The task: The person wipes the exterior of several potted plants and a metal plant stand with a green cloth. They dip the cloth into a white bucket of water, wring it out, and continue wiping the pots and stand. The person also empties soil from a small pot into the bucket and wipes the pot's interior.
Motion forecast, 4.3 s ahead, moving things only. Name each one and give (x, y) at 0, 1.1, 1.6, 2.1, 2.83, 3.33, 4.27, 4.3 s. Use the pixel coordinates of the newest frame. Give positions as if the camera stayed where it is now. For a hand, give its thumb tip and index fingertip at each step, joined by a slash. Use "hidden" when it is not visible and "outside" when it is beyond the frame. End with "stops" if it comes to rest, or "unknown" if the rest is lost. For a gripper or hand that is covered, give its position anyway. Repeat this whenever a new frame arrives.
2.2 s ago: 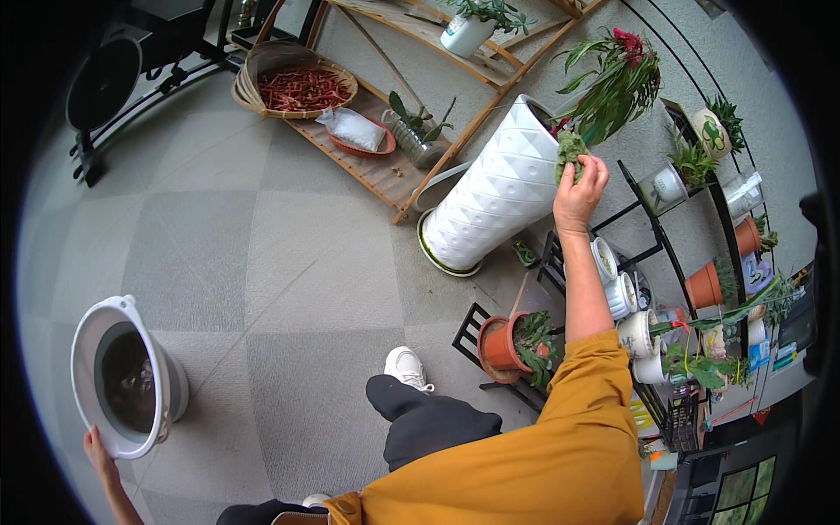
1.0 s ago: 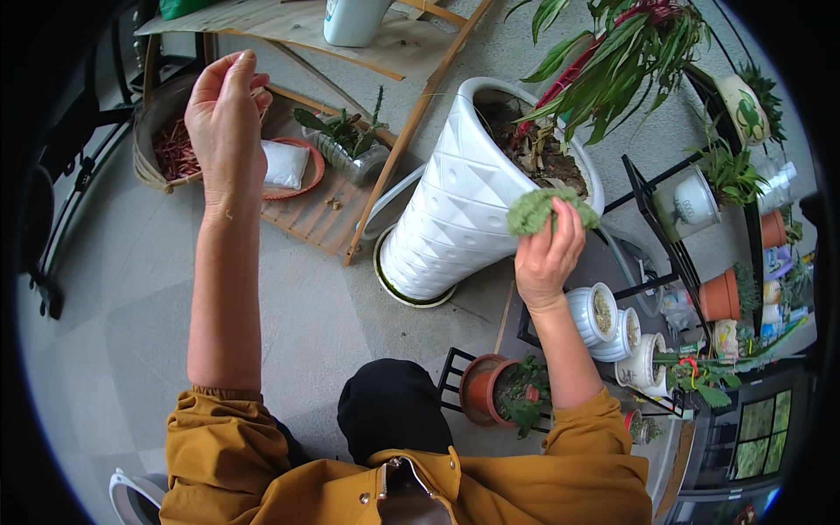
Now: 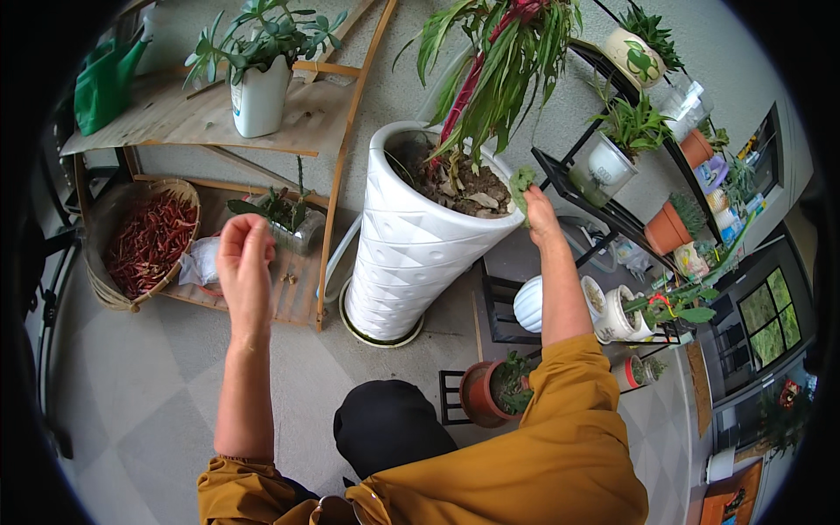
green cloth: (521, 186) (396, 132) (424, 133) (392, 147) (398, 242) (383, 228) (383, 312) (386, 310)
left hand: (263, 221)/(264, 221) (397, 191)/(357, 169) (419, 129)/(418, 113) (379, 146)/(374, 139) (389, 247)/(411, 237) (300, 237)/(308, 232) (163, 275)/(165, 272) (163, 275)/(165, 273)
right hand: (524, 190)/(515, 181) (393, 130)/(387, 132) (427, 106)/(410, 100) (473, 149)/(472, 148) (401, 266)/(386, 244) (373, 207)/(375, 179) (373, 312)/(362, 293) (376, 320)/(362, 304)

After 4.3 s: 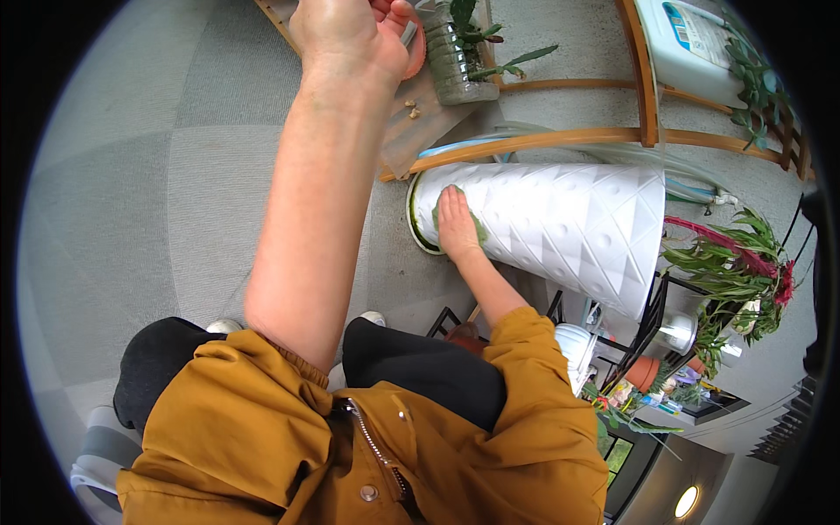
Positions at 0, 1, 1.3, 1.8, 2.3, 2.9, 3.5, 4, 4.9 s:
green cloth: (459, 223) (472, 182) (425, 211) (447, 225) (445, 193) (515, 218) (606, 274) (610, 273) (598, 269)
left hand: outside outside outside outside outside outside outside (547, 76)/(553, 89) (644, 173)/(637, 164)
right hand: (443, 221)/(444, 195) (475, 167)/(487, 158) (427, 216)/(425, 193) (453, 244)/(448, 218) (455, 184)/(465, 167) (517, 233)/(527, 205) (599, 276)/(632, 279) (604, 271)/(630, 287) (603, 277)/(607, 265)

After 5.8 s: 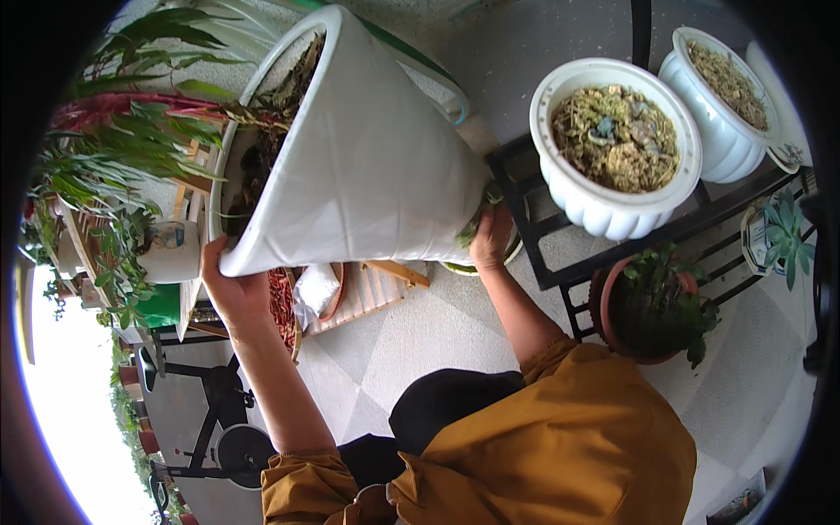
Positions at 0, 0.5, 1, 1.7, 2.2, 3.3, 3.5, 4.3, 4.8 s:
green cloth: (478, 217) (477, 173) (451, 123) (474, 150) (380, 198) (346, 254) (325, 287) (285, 353) (281, 372)
left hand: (216, 241)/(227, 230) (212, 236)/(224, 235) (214, 248)/(227, 239) (240, 240)/(236, 214) (242, 257)/(266, 230) (257, 386)/(258, 381) (288, 355)/(302, 349) (280, 340)/(276, 337) (285, 365)/(287, 358)
right hand: (488, 200)/(494, 179) (490, 156)/(484, 139) (453, 96)/(433, 94) (458, 108)/(439, 97) (341, 179)/(364, 111) (327, 229)/(323, 238) (303, 267)/(307, 270) (272, 355)/(269, 349) (271, 364)/(273, 360)

